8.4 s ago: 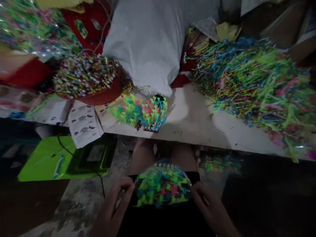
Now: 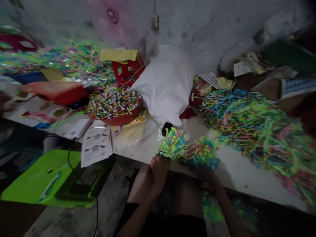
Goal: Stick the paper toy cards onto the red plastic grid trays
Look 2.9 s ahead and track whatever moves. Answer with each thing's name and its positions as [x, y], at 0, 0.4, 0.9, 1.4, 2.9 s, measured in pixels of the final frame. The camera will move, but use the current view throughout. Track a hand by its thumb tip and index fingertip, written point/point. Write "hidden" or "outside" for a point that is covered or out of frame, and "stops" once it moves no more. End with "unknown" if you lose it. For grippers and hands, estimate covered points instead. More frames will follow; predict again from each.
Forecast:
red grid tray of colorful paper toys: [200, 153] [203, 153] [203, 154] hidden [207, 145]
left hand: [166, 161]/[164, 157] [182, 173]/[185, 168] [182, 174]/[184, 165] [160, 170]/[164, 163] [90, 123]/[95, 125]

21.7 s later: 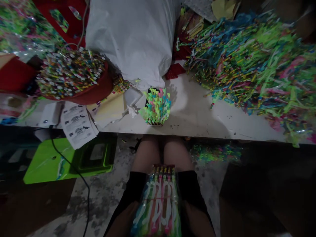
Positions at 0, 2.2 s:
red grid tray of colorful paper toys: [159, 203] [212, 194]
clear plastic bag: [159, 200] [228, 210]
left hand: [131, 218]/[140, 208] [184, 206]/[192, 204]
right hand: [191, 214]/[180, 208] [281, 203]/[287, 224]

